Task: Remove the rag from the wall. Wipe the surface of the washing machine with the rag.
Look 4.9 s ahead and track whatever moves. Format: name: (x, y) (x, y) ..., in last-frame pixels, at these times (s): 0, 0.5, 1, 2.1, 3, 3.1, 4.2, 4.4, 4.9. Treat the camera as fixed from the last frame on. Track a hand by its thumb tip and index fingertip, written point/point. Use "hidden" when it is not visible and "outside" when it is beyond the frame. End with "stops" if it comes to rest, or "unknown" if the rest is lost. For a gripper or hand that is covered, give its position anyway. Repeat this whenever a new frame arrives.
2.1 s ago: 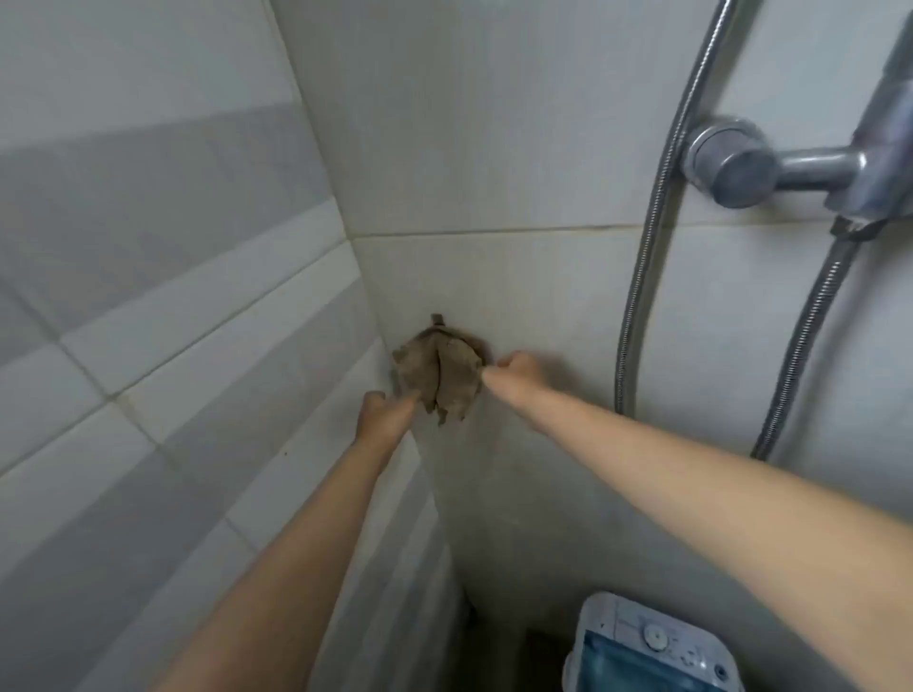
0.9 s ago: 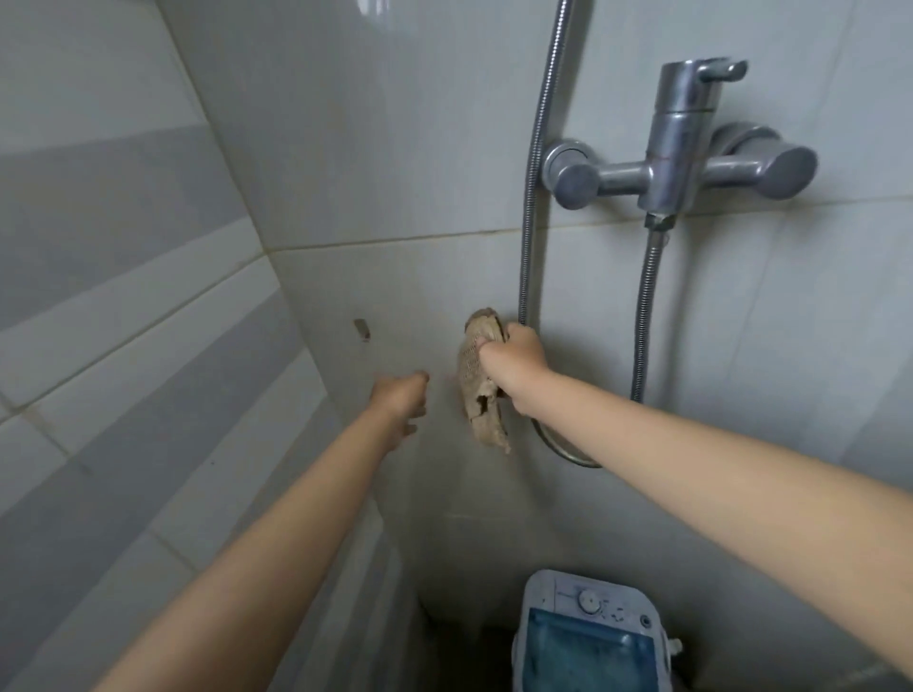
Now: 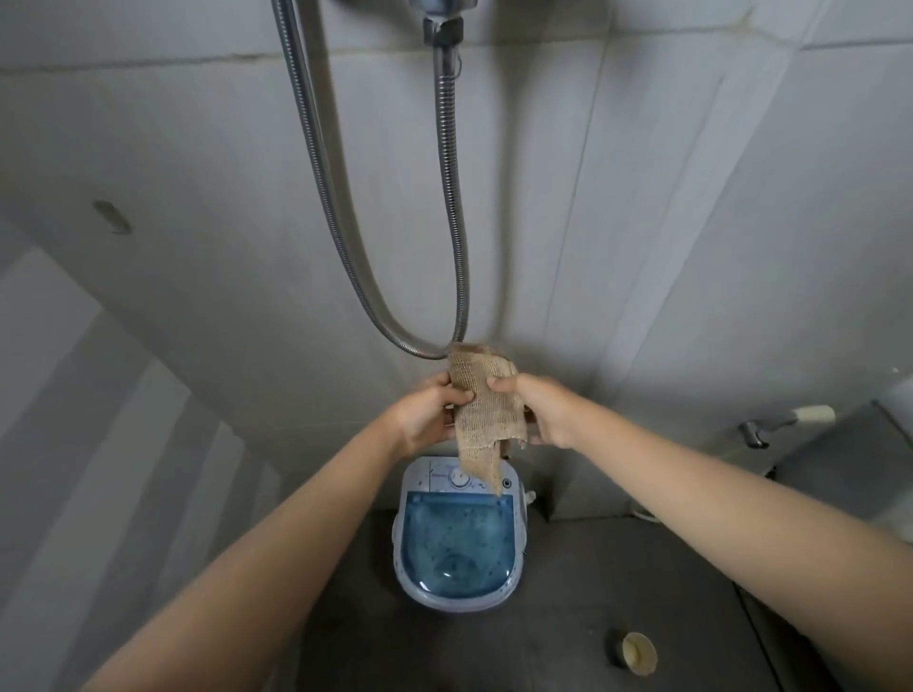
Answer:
brown rag: (485, 414) (476, 450) (475, 456) (482, 491) (429, 501) (424, 496) (399, 517) (396, 539) (399, 578)
left hand: (473, 400)/(483, 380) (467, 441)/(467, 430) (461, 459)/(471, 445) (475, 480)/(466, 463) (413, 608)/(395, 525) (412, 614)/(399, 527) (414, 603)/(407, 520) (413, 603)/(409, 521) (411, 604)/(400, 516)
right hand: (478, 387)/(485, 394) (479, 435)/(478, 430) (486, 453)/(481, 440) (479, 485)/(480, 473) (443, 495)/(439, 495) (441, 492)/(434, 491) (418, 520)/(408, 511) (416, 540)/(402, 530) (415, 579)/(395, 567)

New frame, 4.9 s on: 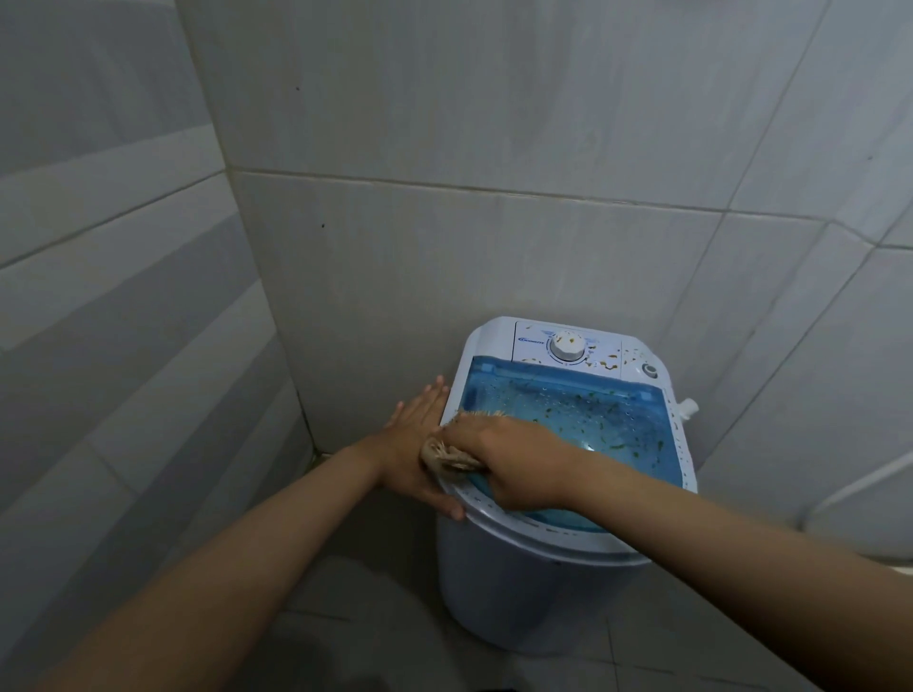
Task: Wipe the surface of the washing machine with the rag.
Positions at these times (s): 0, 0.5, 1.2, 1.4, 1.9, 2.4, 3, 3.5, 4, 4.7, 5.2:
brown rag: (448, 455) (490, 516) (627, 534) (693, 390) (656, 354) (673, 399) (689, 470) (649, 534) (576, 547) (629, 327) (617, 356)
left hand: (464, 513)/(455, 384) (466, 511)/(453, 383) (524, 528)/(476, 383) (526, 533)/(478, 382) (521, 528)/(476, 382) (526, 528)/(479, 381) (528, 531)/(479, 381) (528, 534)/(478, 383) (530, 535)/(478, 384) (522, 529)/(479, 380) (524, 529)/(479, 380)
right hand: (478, 471)/(441, 444) (525, 526)/(465, 487) (678, 545)/(621, 528) (720, 417)/(688, 382) (666, 382)/(652, 350) (692, 425)/(670, 402) (709, 505)/(679, 457) (703, 560)/(675, 484) (614, 581)/(595, 553) (648, 351)/(633, 332) (647, 377)/(618, 346)

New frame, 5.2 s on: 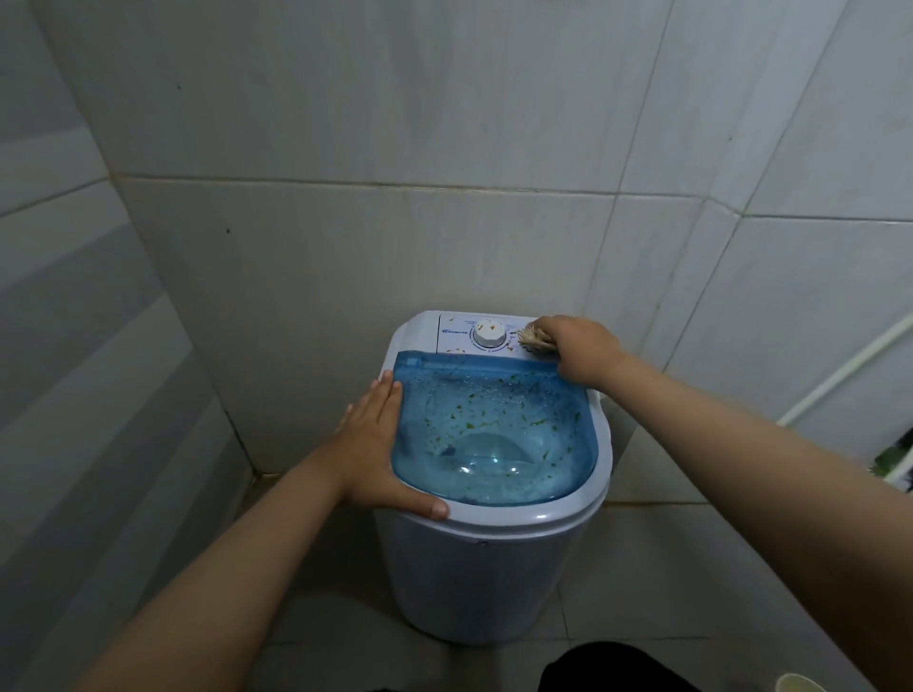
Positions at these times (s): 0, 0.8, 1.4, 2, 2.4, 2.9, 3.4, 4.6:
brown rag: (536, 338) (538, 314) (515, 339) (501, 303) (470, 328) (508, 296) (470, 304) (462, 356)
right hand: (565, 356)/(537, 329) (545, 326)/(541, 318) (545, 358)/(522, 338) (513, 317)/(507, 309) (499, 337)/(478, 321) (522, 313)/(514, 308) (488, 316)/(484, 313) (497, 368)/(479, 363)

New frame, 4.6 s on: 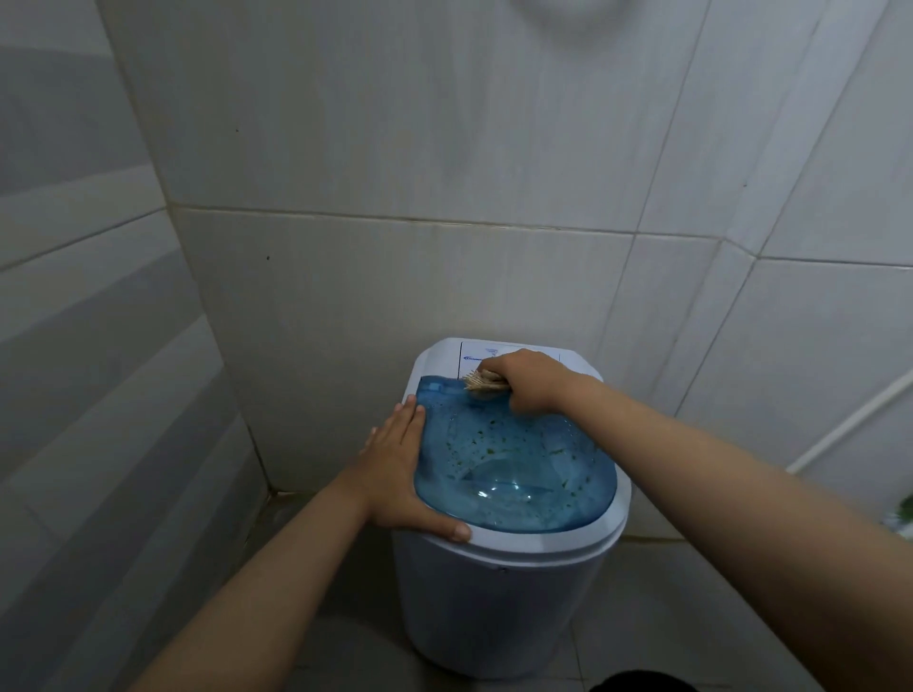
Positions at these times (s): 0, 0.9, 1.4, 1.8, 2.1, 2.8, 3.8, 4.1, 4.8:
brown rag: (484, 382) (572, 466) (554, 396) (533, 404) (541, 464) (504, 432) (486, 456) (447, 377) (471, 491)
right hand: (517, 395)/(500, 390) (605, 488)/(577, 460) (582, 418)/(570, 405) (567, 418)/(543, 403) (576, 480)/(557, 472) (537, 451)/(515, 436) (526, 462)/(506, 462) (477, 386)/(457, 377) (500, 488)/(447, 471)

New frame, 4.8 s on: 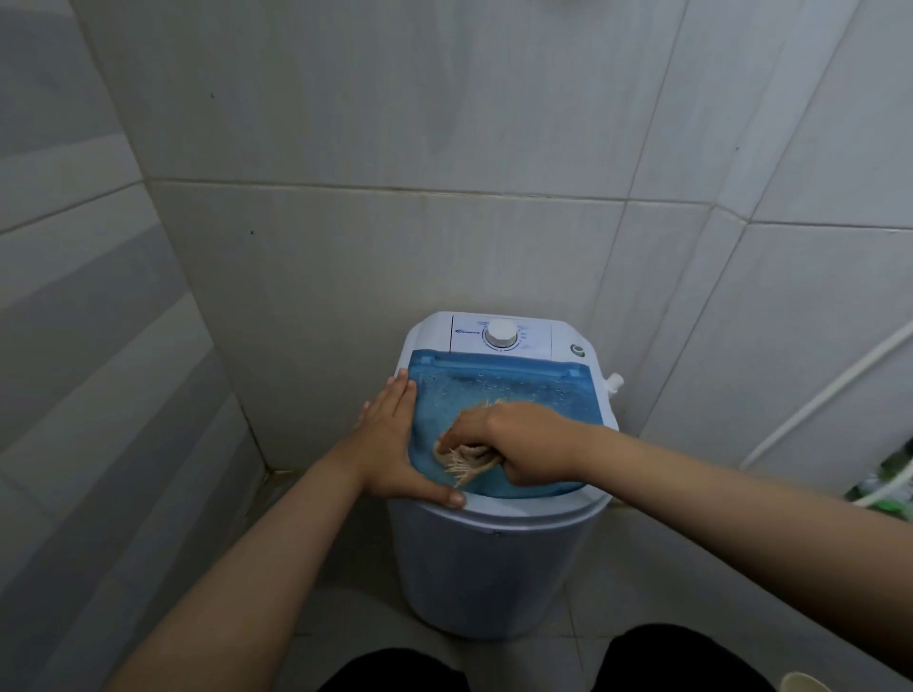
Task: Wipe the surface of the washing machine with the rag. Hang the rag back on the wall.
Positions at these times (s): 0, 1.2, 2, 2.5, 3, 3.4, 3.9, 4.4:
brown rag: (465, 459) (489, 435) (468, 434) (552, 425) (570, 417) (497, 376) (488, 313) outside
left hand: (464, 500)/(413, 370) (463, 499)/(416, 370) (462, 500)/(415, 371) (461, 501)/(415, 372) (464, 501)/(417, 374) (462, 503)/(413, 374) (487, 320)/(469, 315) outside
right hand: (494, 456)/(441, 442) (520, 430)/(470, 427) (487, 442)/(476, 436) (589, 439)/(553, 417) (594, 443)/(596, 433) (529, 394)/(503, 380) (487, 317)/(488, 300) outside

